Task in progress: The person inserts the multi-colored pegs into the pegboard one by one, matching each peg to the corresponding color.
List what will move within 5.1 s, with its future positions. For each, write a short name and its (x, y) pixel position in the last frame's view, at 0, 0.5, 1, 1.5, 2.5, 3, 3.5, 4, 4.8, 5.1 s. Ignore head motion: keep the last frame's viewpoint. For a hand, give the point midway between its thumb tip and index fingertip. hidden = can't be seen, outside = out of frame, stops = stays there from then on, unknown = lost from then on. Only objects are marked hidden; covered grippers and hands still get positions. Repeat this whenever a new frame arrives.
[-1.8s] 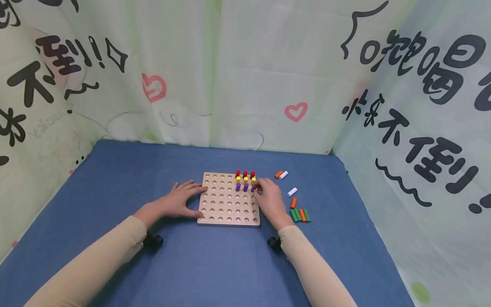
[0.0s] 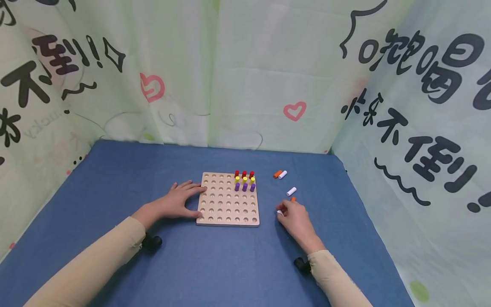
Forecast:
white peg: (279, 212) (270, 211) (260, 201) (253, 196) stops
right hand: (284, 211) (277, 203) (268, 194) (262, 191) (260, 193) (264, 191) (274, 191) (289, 192) (294, 196) (291, 194)

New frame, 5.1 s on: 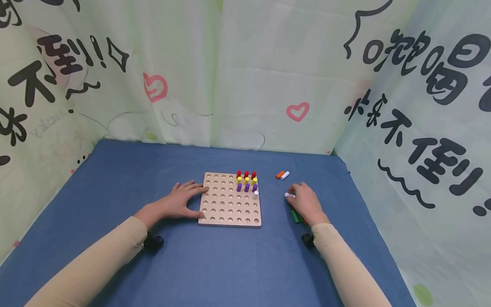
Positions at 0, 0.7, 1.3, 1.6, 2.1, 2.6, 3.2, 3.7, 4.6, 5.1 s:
white peg: (289, 195) (278, 184) (266, 184) (255, 186) (248, 190) (247, 195) stops
right hand: (293, 194) (283, 185) (273, 183) (264, 182) (256, 187) (256, 191) (257, 193) (265, 189) (283, 178) (289, 176)

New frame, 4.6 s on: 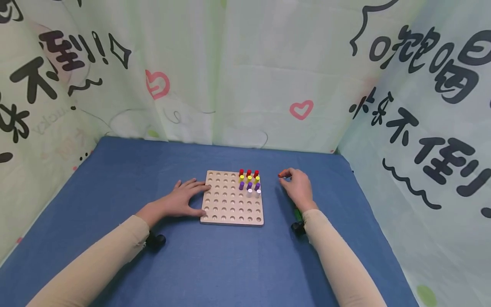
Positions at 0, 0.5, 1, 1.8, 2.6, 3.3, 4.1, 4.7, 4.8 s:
white peg: (289, 174) (289, 174) (286, 176) (288, 180) (279, 178) (260, 176) (242, 190) stops
right hand: (286, 177) (292, 175) (291, 177) (293, 172) (286, 171) (270, 170) (250, 184) (249, 188) (248, 189)

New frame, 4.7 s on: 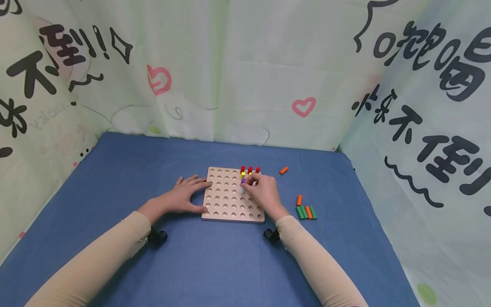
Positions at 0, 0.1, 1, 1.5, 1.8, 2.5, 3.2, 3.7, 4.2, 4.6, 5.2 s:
green peg: (300, 213) (300, 213) (300, 213) (300, 213) hidden hidden (295, 210) (289, 208) (279, 202) (267, 201) (260, 199)
right hand: (250, 185) (250, 186) (252, 188) (263, 192) (270, 196) (297, 204) (296, 210) (291, 207) (283, 201) (274, 195) (269, 195)

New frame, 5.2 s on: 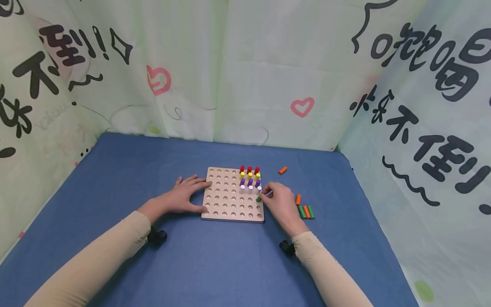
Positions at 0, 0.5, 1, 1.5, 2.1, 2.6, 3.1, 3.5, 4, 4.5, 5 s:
green peg: hidden hidden hidden hidden (300, 210) (293, 210) (285, 204) (274, 197) (257, 197) (251, 197) (250, 198)
right hand: (267, 195) (265, 197) (273, 198) (296, 204) (305, 211) (298, 210) (290, 205) (279, 197) (267, 192) (259, 191) (258, 195)

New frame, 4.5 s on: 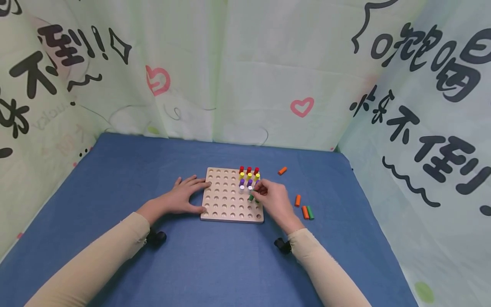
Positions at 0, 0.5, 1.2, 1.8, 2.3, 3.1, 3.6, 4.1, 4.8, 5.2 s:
green peg: (311, 212) (311, 212) (311, 212) (311, 212) (312, 211) (313, 208) (300, 193) (269, 184) (242, 198) (241, 198)
orange peg: (305, 212) (305, 212) (305, 212) (305, 212) (305, 212) (305, 212) (283, 211) (271, 210) hidden hidden
right hand: (259, 192) (257, 195) (257, 196) (260, 199) (288, 201) (315, 209) (302, 192) (272, 185) (252, 194) (250, 197)

